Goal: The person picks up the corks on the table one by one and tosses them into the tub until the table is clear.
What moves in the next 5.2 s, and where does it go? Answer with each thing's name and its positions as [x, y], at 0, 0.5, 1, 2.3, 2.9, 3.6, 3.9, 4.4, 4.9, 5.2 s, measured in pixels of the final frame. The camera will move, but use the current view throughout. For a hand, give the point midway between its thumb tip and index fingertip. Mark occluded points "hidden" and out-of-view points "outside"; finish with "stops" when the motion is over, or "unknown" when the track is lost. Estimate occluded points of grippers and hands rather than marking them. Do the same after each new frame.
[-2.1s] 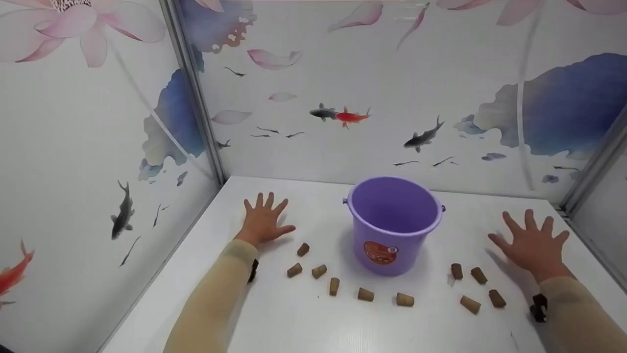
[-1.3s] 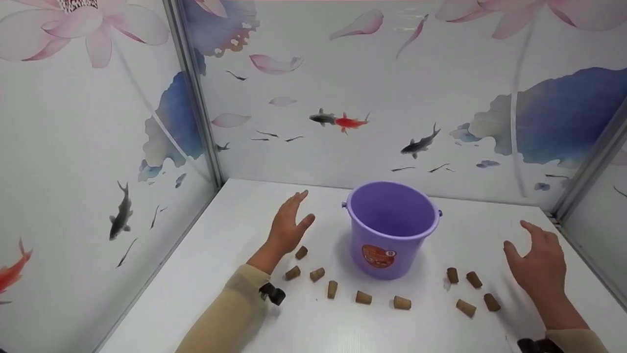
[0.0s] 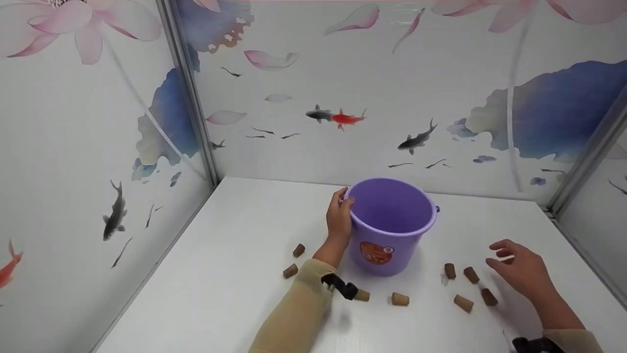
dark brown cork: [489, 297] [489, 297] [489, 297] [489, 296] [490, 296] [487, 283] [488, 273] [475, 248] [463, 238] [466, 230]
right hand: [490, 255] [487, 266] [486, 278] [489, 295] [491, 295] [487, 280] [488, 273] [476, 249] [464, 239] [466, 230]

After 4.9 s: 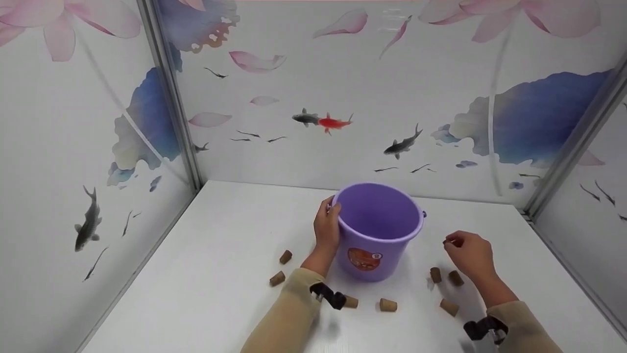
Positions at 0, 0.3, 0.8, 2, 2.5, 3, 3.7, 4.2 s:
dark brown cork: [448, 242] [451, 235] [445, 222] [426, 197] [412, 192] [394, 186] [386, 190] [386, 189]
right hand: [449, 243] [451, 235] [447, 223] [430, 196] [414, 191] [395, 186] [389, 189] [388, 189]

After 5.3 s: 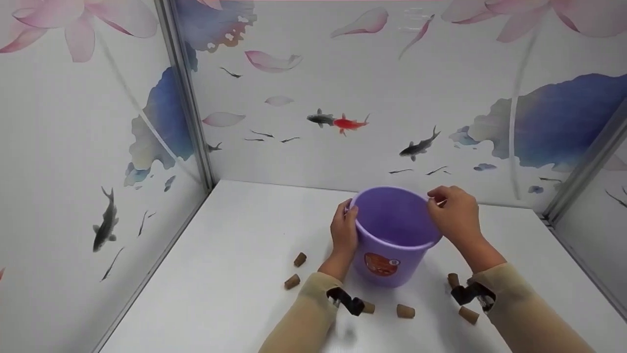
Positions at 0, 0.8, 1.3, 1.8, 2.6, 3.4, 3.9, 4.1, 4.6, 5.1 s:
right hand: [433, 198] [473, 214] [485, 228] [485, 242] [477, 259] [478, 270] [476, 274] [474, 276] [473, 279] [475, 284]

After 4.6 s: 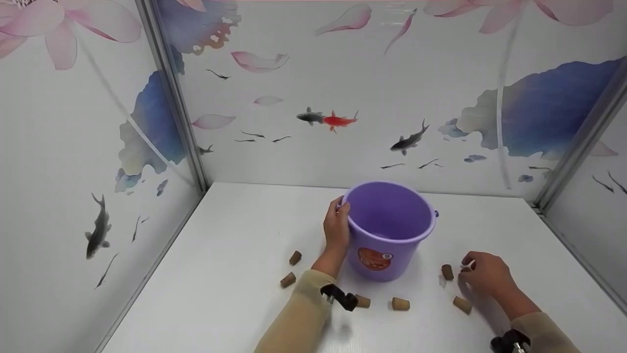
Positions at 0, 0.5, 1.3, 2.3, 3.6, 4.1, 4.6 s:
brown cork: [466, 271] [467, 271] [467, 271] [476, 255] [471, 229] [467, 213] [462, 202]
right hand: [466, 269] [468, 273] [469, 274] [476, 256] [471, 229] [467, 212] [461, 204]

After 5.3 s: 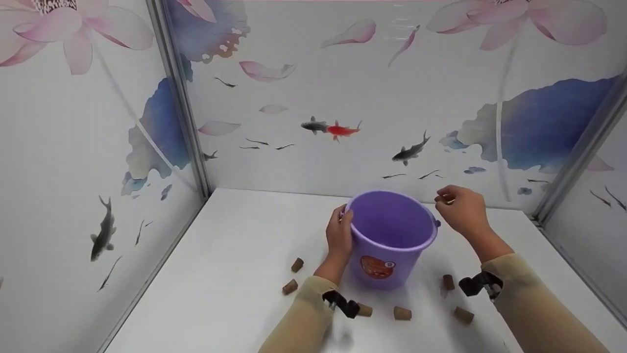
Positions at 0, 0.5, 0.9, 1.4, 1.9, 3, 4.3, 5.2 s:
brown cork: [440, 199] [428, 199] [423, 199] [417, 199] [408, 200] [391, 215] hidden hidden
right hand: [441, 200] [428, 199] [424, 199] [417, 199] [407, 201] [396, 207] [428, 215] [471, 230]

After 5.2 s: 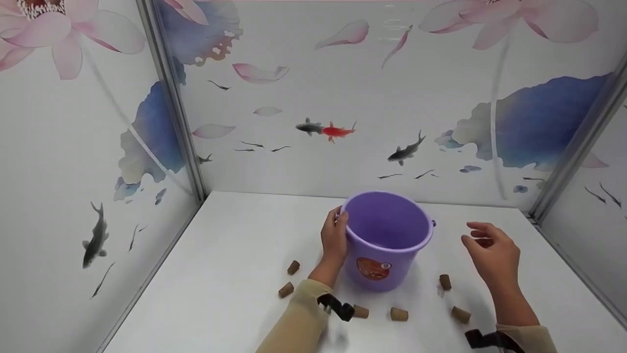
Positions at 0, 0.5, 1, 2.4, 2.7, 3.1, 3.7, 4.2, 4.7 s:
light brown cork: [460, 315] [460, 315] [460, 315] [460, 315] [460, 315] [460, 315] [458, 313] [457, 313] [453, 301]
right hand: [467, 229] [472, 238] [456, 252] [458, 281] [458, 292] [458, 306] [458, 314] [457, 313] [451, 300]

